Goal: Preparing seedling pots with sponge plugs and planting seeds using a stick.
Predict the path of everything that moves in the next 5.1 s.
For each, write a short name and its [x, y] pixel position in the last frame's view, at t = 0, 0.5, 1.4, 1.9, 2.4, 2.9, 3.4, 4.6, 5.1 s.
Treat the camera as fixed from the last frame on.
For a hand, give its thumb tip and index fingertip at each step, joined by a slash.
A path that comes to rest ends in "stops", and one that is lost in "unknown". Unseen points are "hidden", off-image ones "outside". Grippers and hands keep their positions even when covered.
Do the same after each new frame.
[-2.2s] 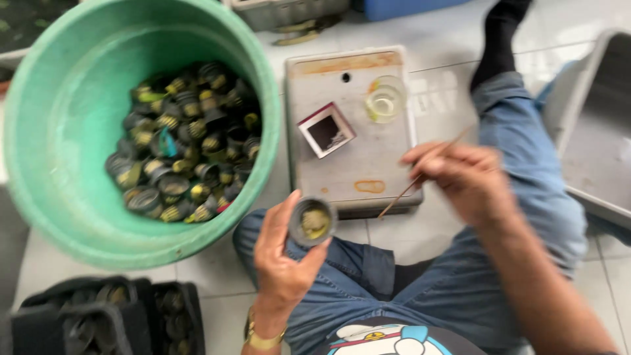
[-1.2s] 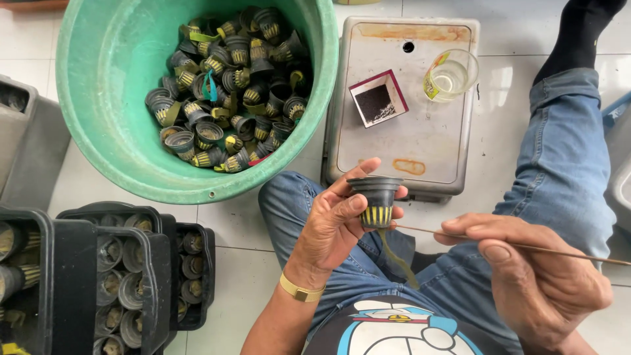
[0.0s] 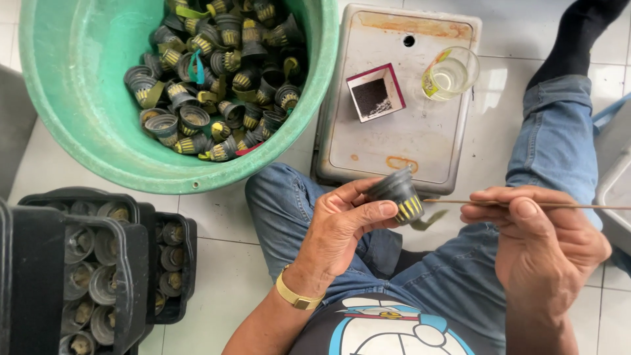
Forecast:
black net pot with sponge plug and wick: [398, 195] [389, 182] [394, 190] [396, 194] [398, 200] [411, 224] [414, 228] [412, 219] [405, 215]
thin wooden stick: [527, 205] [532, 229] [538, 238] [526, 237] [499, 254] [541, 293] [515, 284] [521, 218] [506, 244]
left hand: [388, 206]/[392, 179] [372, 184]/[385, 184] [381, 203]/[382, 181] [390, 205]/[389, 182] [407, 232]/[406, 209] [402, 241]/[394, 197] [400, 242]/[402, 202] [404, 243]/[406, 200] [400, 238]/[397, 197]
right hand: [521, 197]/[498, 197] [511, 218]/[495, 210] [485, 224]/[479, 211] [472, 219]/[470, 208] [448, 235]/[449, 222] [508, 275]/[506, 260] [455, 244]/[466, 231] [503, 220]/[491, 217] [474, 231]/[471, 220]

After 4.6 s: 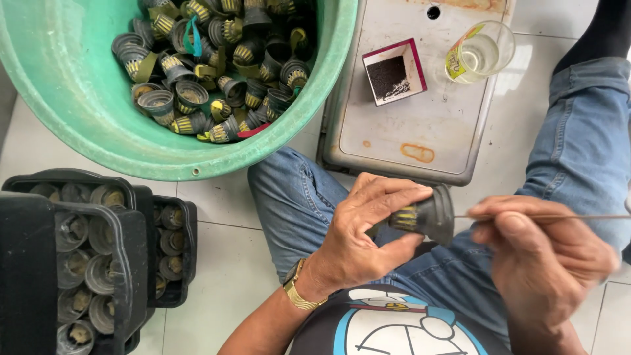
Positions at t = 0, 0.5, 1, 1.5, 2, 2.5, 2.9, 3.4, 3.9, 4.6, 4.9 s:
black net pot with sponge plug and wick: [426, 215] [419, 210] [417, 201] [413, 193] [419, 194] [423, 198] [428, 197] stops
thin wooden stick: [542, 217] [526, 243] [519, 228] [526, 238] [526, 241] [521, 240] [531, 256] [531, 257] [527, 252] [536, 262] [535, 263]
left hand: [415, 239]/[422, 195] [410, 234]/[412, 191] [411, 227]/[414, 190] [408, 220]/[403, 177] [413, 221]/[401, 179] [416, 224]/[410, 186] [407, 226]/[416, 191] [414, 225]/[403, 182] [417, 226]/[405, 188] [415, 222]/[411, 182] [414, 220]/[407, 181]
right hand: [523, 218]/[508, 214] [492, 228]/[489, 217] [470, 222]/[463, 213] [478, 221]/[475, 214] [481, 220]/[479, 208] [461, 216]/[458, 207] [489, 238]/[488, 223] [478, 230]/[481, 218] [469, 226]/[468, 218] [481, 231]/[484, 219] [482, 230]/[484, 218]

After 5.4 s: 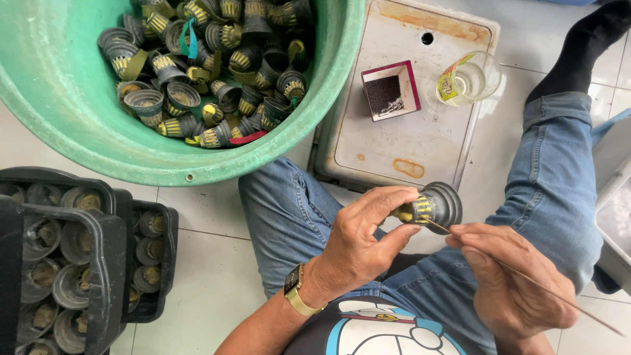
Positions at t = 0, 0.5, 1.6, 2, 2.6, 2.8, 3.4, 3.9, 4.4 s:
black net pot with sponge plug and wick: [433, 208] [434, 211] [434, 200] [432, 208] [433, 210] [428, 207] [441, 216] [441, 217] [451, 224]
thin wooden stick: [527, 278] [520, 252] [527, 281] [516, 275] [509, 262] [532, 274] [520, 286] [524, 262] [549, 270]
left hand: [416, 229]/[413, 192] [420, 233]/[417, 200] [411, 232]/[414, 202] [418, 233]/[417, 194] [419, 232]/[419, 200] [415, 231]/[414, 190] [428, 235]/[425, 195] [429, 237]/[422, 207] [431, 238]/[431, 206]
right hand: [471, 237]/[475, 227] [472, 235]/[466, 228] [474, 239]/[478, 230] [469, 238]/[473, 228] [466, 243]/[464, 231] [484, 251]/[488, 239] [476, 238]/[481, 230] [478, 233]/[476, 222] [503, 244]/[501, 235]

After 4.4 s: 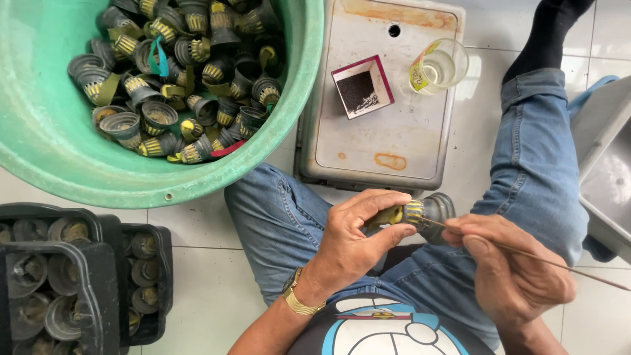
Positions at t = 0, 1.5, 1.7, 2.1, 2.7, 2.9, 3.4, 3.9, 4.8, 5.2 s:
black net pot with sponge plug and wick: [428, 216] [384, 210] [396, 203] [412, 184] [409, 91] [398, 93] [391, 90] [392, 95] [397, 148] [409, 170]
thin wooden stick: [525, 253] [519, 234] [482, 216] [483, 157] [440, 154] [439, 155] [464, 141] [427, 154] [567, 176] [513, 202]
left hand: [410, 232]/[408, 200] [356, 209]/[367, 187] [362, 203]/[375, 177] [400, 200]/[417, 155] [416, 119]/[422, 82] [398, 105]/[419, 78] [410, 112]/[407, 80] [419, 109]/[407, 89] [387, 167]/[384, 114] [389, 181]/[398, 136]
right hand: [480, 231]/[477, 223] [500, 238]/[487, 227] [460, 228]/[445, 220] [466, 179]/[447, 176] [434, 160]/[417, 168] [441, 160]/[422, 171] [440, 164]/[431, 167] [412, 168]/[402, 169] [535, 166]/[524, 152] [448, 184]/[455, 165]

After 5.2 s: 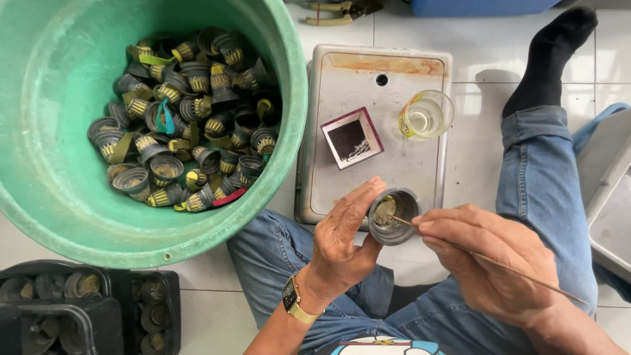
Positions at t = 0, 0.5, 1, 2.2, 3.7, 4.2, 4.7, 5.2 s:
thin wooden stick: [489, 259] [473, 254] [469, 256] [469, 251] [485, 236] [469, 237] [470, 242] [474, 237]
left hand: [378, 225]/[379, 186] [374, 225]/[380, 189] [378, 224]/[382, 192] [380, 227]/[380, 190] [383, 228]/[387, 193] stops
right hand: [427, 237]/[431, 220] [417, 234]/[421, 219] [415, 231]/[414, 217] [412, 230]/[414, 217] [420, 220]/[426, 208] [414, 221]/[418, 208] [415, 225]/[419, 213] [416, 220]/[419, 208]

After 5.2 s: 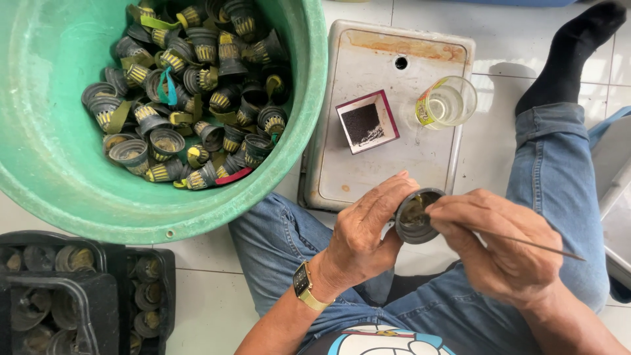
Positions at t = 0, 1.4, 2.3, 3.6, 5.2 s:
black net pot with sponge plug and wick: [420, 216] [419, 218] [419, 213] [330, 90] [328, 79]
thin wooden stick: [503, 237] [503, 238] [515, 243] [509, 75] [461, 101]
left hand: [399, 220]/[411, 184] [400, 220]/[411, 186] [398, 217]/[408, 182] [338, 124]/[334, 61] [329, 109]/[330, 39]
right hand: [439, 215]/[444, 204] [439, 218]/[445, 207] [442, 222]/[451, 211] [496, 78]/[488, 80] [451, 102]/[452, 88]

